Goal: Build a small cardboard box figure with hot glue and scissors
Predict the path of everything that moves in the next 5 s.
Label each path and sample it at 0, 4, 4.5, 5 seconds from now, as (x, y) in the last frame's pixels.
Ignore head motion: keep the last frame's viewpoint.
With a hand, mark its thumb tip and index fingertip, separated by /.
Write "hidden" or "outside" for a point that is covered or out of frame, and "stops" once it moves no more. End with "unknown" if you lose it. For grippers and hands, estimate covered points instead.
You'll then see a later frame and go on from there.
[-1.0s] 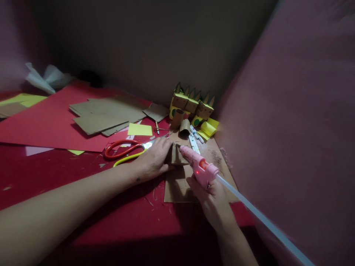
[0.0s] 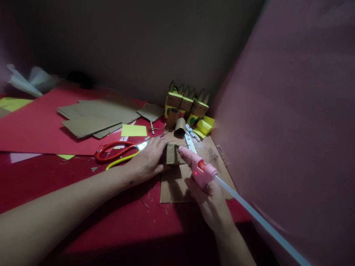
pink hot glue gun: (200, 168) hidden (212, 184) hidden

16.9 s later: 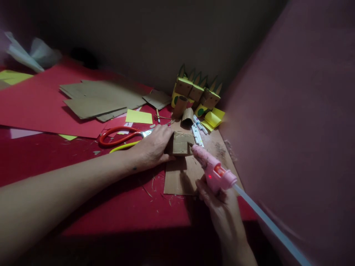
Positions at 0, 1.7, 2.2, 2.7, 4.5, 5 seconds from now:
small yellow paper rectangle: (139, 117) (139, 117) (139, 117) (139, 117) (139, 117) (181, 113)
pink hot glue gun: (215, 170) hidden hidden (230, 163) (239, 164) (239, 164)
left hand: (174, 154)/(175, 138) (174, 154)/(174, 138) (174, 154)/(175, 139) (174, 154)/(174, 137) (134, 119)/(136, 112) (179, 111)/(171, 113)

